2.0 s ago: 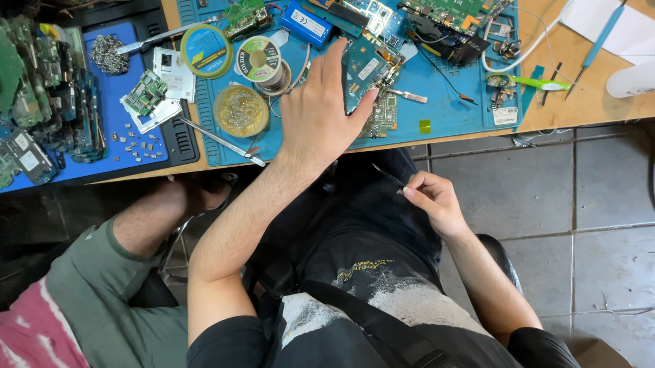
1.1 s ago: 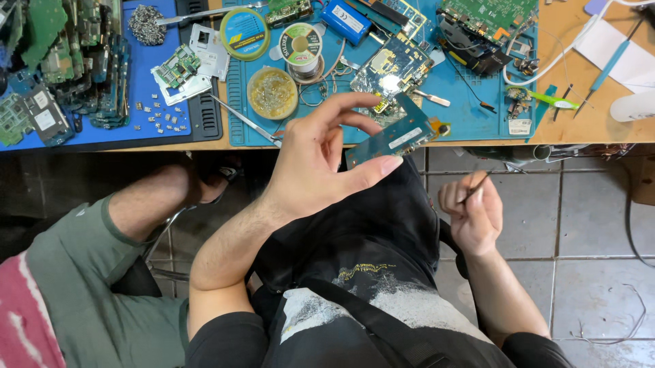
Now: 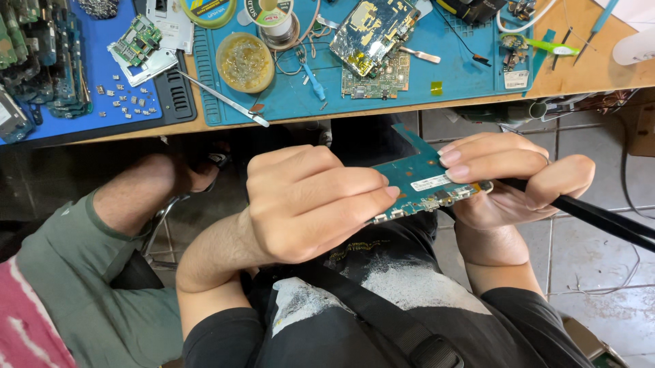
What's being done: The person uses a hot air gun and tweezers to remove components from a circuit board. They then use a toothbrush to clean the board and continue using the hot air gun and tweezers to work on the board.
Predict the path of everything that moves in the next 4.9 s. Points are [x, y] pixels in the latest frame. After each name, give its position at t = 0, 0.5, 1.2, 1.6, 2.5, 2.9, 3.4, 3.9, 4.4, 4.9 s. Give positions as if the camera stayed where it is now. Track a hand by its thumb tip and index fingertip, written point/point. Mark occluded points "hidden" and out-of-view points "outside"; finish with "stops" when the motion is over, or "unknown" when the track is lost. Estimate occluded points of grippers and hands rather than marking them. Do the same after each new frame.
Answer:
teal circuit board with white label: [418, 184] [401, 171] [402, 163] [402, 167] outside outside outside stops
blue L-shaped circuit board with gold patches: [374, 33] [374, 33] [374, 33] [374, 33] [383, 22] [385, 20] [374, 42] [417, 112] [410, 137] [409, 157]
black tweezers: [578, 209] [569, 170] [524, 90] [489, 95] outside outside outside [607, 90] [605, 160] [605, 140]
left hand: [378, 202]/[393, 197] [399, 185]/[380, 173] [382, 173]/[370, 167] [394, 203]/[390, 197] [389, 72]/[351, 24] [392, 62]/[354, 19] [385, 80]/[350, 22] [409, 161]/[372, 103] [373, 134]/[392, 161] [366, 133]/[368, 200]
right hand: [463, 206]/[530, 192] [445, 174]/[513, 173] [449, 142]/[475, 134] [430, 146]/[471, 140] outside outside outside [473, 120]/[529, 132] [477, 126]/[530, 154] [470, 131]/[527, 156]

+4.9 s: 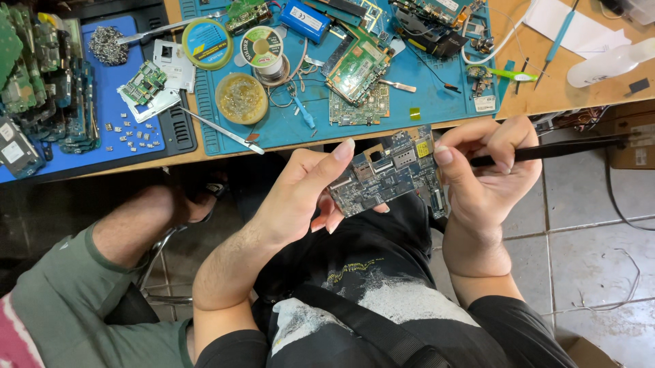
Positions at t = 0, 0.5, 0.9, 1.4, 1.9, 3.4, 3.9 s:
blue L-shaped circuit board with gold patches: [387, 172] [383, 174] [385, 170] [402, 184] [405, 188] [345, 178] [358, 201]
black tweezers: [553, 150] [539, 127] [536, 136] [573, 164] [582, 174] [433, 85] [433, 85]
green toothbrush: hidden hidden hidden hidden hidden [527, 75] [447, 167]
left hand: [351, 154]/[357, 215] [348, 161]/[365, 212] [370, 189]/[376, 176] [376, 199]/[383, 178] [376, 192]/[384, 173] [344, 190]/[325, 214] [355, 209]/[325, 235]
right hand: [443, 149]/[495, 169] [435, 143]/[487, 156] [442, 150]/[489, 159] [459, 196]/[513, 182] [472, 210]/[518, 187] [524, 73]/[521, 72] [455, 174]/[458, 164]

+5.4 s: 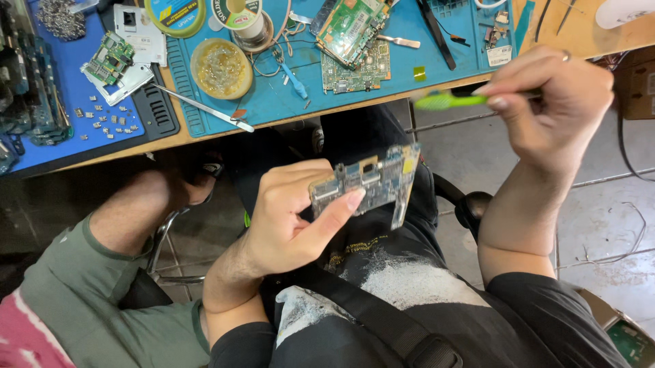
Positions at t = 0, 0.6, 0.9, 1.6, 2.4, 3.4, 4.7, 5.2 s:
blue L-shaped circuit board with gold patches: [366, 184] [373, 185] [385, 193] [393, 201] [385, 187] [380, 145] [383, 141] [385, 137]
green toothbrush: [479, 99] [481, 136] [468, 124] [450, 141] [473, 105] [514, 88] [484, 93] [479, 90]
left hand: [359, 193]/[334, 221] [367, 195]/[328, 224] [382, 202]/[344, 226] [393, 206]/[364, 227] [381, 193]/[364, 219] [368, 156]/[375, 145] [367, 160]/[376, 146] [370, 149]/[376, 141]
right hand: [492, 107]/[487, 104] [493, 134]/[470, 133] [467, 136]/[495, 82] [465, 97]/[482, 92] [482, 57]/[503, 56] [550, 40]/[563, 48] [494, 65]/[521, 72] [485, 64]/[513, 73]

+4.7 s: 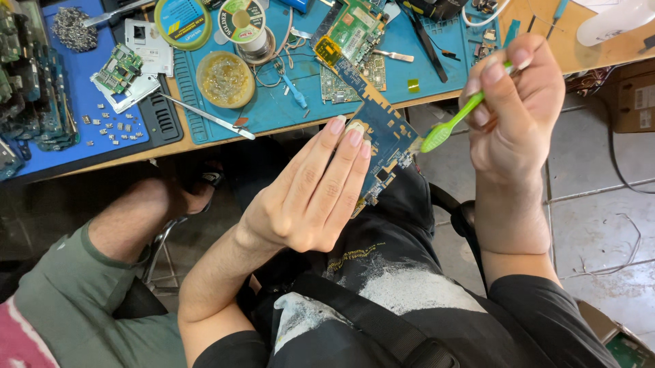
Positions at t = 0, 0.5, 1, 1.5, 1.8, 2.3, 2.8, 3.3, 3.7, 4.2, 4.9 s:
green toothbrush: [471, 104] [466, 101] [467, 88] [465, 101] [440, 126] [441, 134] [431, 133] [452, 112] [441, 131] [439, 133] [448, 122]
left hand: [361, 164]/[369, 151] [365, 155]/[370, 147] [368, 155]/[373, 147] [362, 152]/[369, 144] [364, 152]/[371, 142] [366, 154]/[372, 145] [365, 158]/[369, 146] [362, 151]/[368, 143] [367, 155]/[372, 146] [361, 156]/[368, 145] [361, 154]/[368, 145]
right hand: [478, 79]/[504, 86] [471, 78]/[496, 86] [472, 70]/[496, 77] [470, 74]/[497, 81] [465, 83]/[494, 90] [466, 93]/[494, 103] [450, 93]/[477, 100] [465, 82]/[493, 89] [473, 84]/[500, 97] [468, 87]/[495, 97] [466, 81]/[493, 91]

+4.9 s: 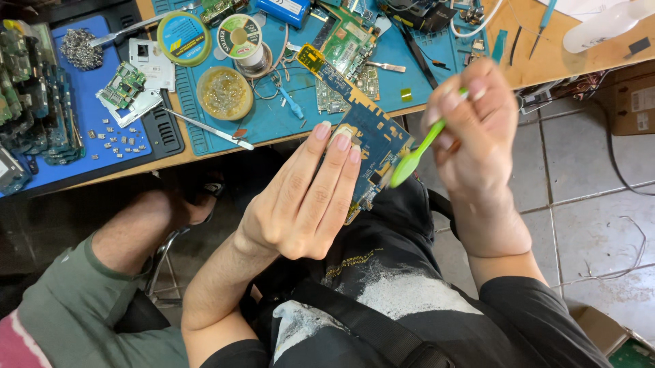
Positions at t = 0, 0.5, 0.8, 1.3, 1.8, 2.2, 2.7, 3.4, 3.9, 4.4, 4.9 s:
blue L-shaped circuit board with gold patches: [368, 148] [364, 149] [360, 140] [358, 145] [355, 149] [348, 149] [353, 148] [336, 152] [336, 162] [334, 166] [344, 171]
green toothbrush: [436, 130] [427, 134] [432, 126] [483, 126] [478, 97] [492, 116] [455, 130] [511, 105] [461, 109] [416, 97] [391, 129]
left hand: [351, 162]/[357, 154] [345, 160]/[351, 153] [344, 159]/[350, 151] [339, 159]/[342, 150] [332, 168]/[338, 153] [299, 170]/[336, 148] [288, 187]/[338, 147] [322, 169]/[334, 156] [327, 180]/[338, 182] [332, 186]/[342, 193] [342, 187]/[350, 189]
right hand: [452, 90]/[477, 100] [453, 89]/[479, 101] [448, 95]/[473, 102] [525, 89]/[538, 100] [534, 57]/[549, 73] [556, 77]/[566, 94] [510, 86]/[535, 105] [587, 83]/[590, 109] [514, 91]/[535, 101] [454, 77]/[484, 86] [435, 97]/[466, 102]

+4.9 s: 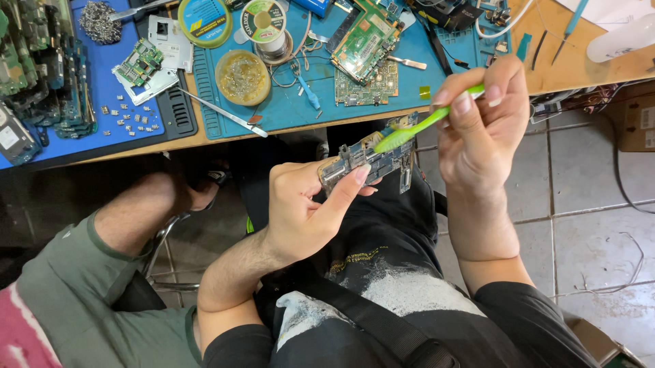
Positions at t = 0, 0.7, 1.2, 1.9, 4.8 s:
blue L-shaped circuit board with gold patches: [365, 164] [314, 153] [333, 173] [270, 193] [189, 155]
green toothbrush: [435, 118] [490, 76] [492, 54] [469, 51] [469, 51]
left hand: [363, 179]/[369, 183] [309, 167]/[316, 157] [304, 178]/[328, 170] [242, 213]/[252, 200] unknown
right hand: [464, 95]/[494, 103] [510, 69]/[525, 77] [502, 67]/[498, 67] [317, 170]/[319, 188] [225, 159]/[229, 178]

